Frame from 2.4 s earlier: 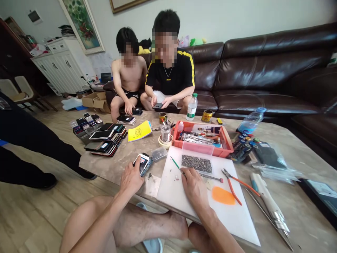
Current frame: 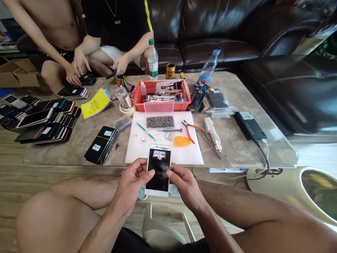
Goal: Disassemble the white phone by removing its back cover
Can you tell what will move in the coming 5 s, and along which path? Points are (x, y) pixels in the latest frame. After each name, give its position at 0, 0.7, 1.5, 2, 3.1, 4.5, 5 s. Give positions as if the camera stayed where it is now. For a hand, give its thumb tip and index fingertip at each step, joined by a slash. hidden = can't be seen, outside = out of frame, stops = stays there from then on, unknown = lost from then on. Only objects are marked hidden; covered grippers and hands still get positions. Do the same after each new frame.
white phone: (158, 170) (155, 172) (152, 170) (163, 177) (147, 173) (143, 145) (144, 145)
left hand: (157, 169)/(154, 164) (147, 157)/(153, 155) (142, 153)/(152, 156) (167, 182)/(156, 147) (152, 170)/(144, 150) (143, 157)/(148, 140) (142, 156)/(146, 139)
right hand: (166, 170)/(161, 174) (163, 177)/(160, 187) (163, 173)/(157, 187) (164, 172)/(160, 180) (152, 179)/(152, 187) (191, 151)/(188, 148) (193, 157)/(191, 154)

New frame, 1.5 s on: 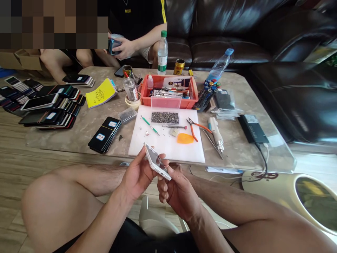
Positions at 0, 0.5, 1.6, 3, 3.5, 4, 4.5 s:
white phone: (157, 162) (167, 170) (151, 165) (148, 138) stops
small SIM tray: hidden hidden hidden (194, 148) (196, 152) (190, 153) (186, 151)
left hand: (148, 146)/(157, 150) (173, 174)/(162, 141) (157, 162)/(149, 143) (148, 150)/(153, 134) (146, 149)/(151, 133) (146, 147)/(150, 132) (147, 145)/(151, 132)
right hand: (169, 166)/(161, 179) (169, 166)/(163, 173) (155, 172)/(154, 179) (196, 148)/(192, 145) (198, 154)/(195, 152) (192, 154)/(191, 153) (186, 153)/(187, 148)

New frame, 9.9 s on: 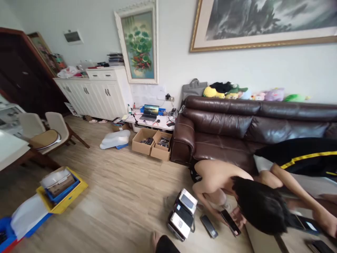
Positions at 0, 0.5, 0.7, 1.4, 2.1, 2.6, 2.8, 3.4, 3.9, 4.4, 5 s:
small SIM tray: hidden hidden hidden (167, 148) (168, 139) (160, 136) (156, 134) (138, 127) (140, 127) (137, 118) (139, 119)
clear plastic bag with phone parts: hidden hidden hidden (168, 139) (164, 136) (156, 117) (154, 117) (135, 121) (139, 121) (142, 115) (147, 118)

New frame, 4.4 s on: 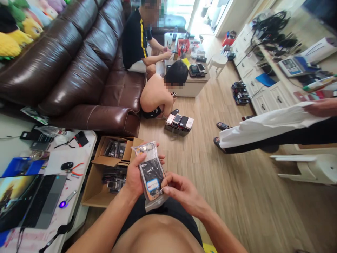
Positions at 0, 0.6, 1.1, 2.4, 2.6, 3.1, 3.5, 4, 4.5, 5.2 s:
small SIM tray: (162, 190) (157, 185) hidden hidden hidden hidden hidden hidden hidden hidden
clear plastic bag with phone parts: (151, 176) (139, 164) (137, 169) (157, 185) (157, 184) (155, 183) (153, 186) (157, 179) (168, 172) (186, 166)
left hand: (149, 153)/(151, 143) (119, 143)/(130, 140) (116, 144)/(128, 141) (160, 193)/(161, 189) (156, 187)/(158, 193) (160, 190)/(154, 192) (160, 184)/(157, 188) (163, 179)/(156, 186) (173, 162)/(168, 175) (186, 157)/(181, 168)
right hand: (163, 188)/(163, 189) (158, 183)/(158, 182) (150, 181)/(152, 186) (158, 186)/(162, 193) (157, 186)/(162, 193) (157, 185)/(163, 193) (160, 182)/(163, 189) (161, 176)/(166, 183) (171, 167)/(173, 174) (196, 162)/(195, 169)

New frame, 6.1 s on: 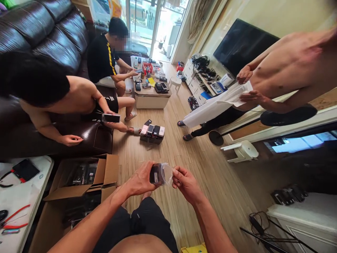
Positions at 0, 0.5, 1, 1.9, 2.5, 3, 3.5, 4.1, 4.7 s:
clear plastic bag with phone parts: (161, 174) (159, 171) (160, 169) (162, 167) (159, 167) (155, 181) (157, 183) (153, 186) (151, 179)
right hand: (175, 170)/(176, 177) (175, 165)/(173, 162) (173, 163)/(174, 165) (171, 165)/(166, 164) (166, 162)/(165, 163) (169, 163)/(168, 165) (165, 164)/(165, 167) (160, 163)/(160, 167) (161, 159)/(161, 163)

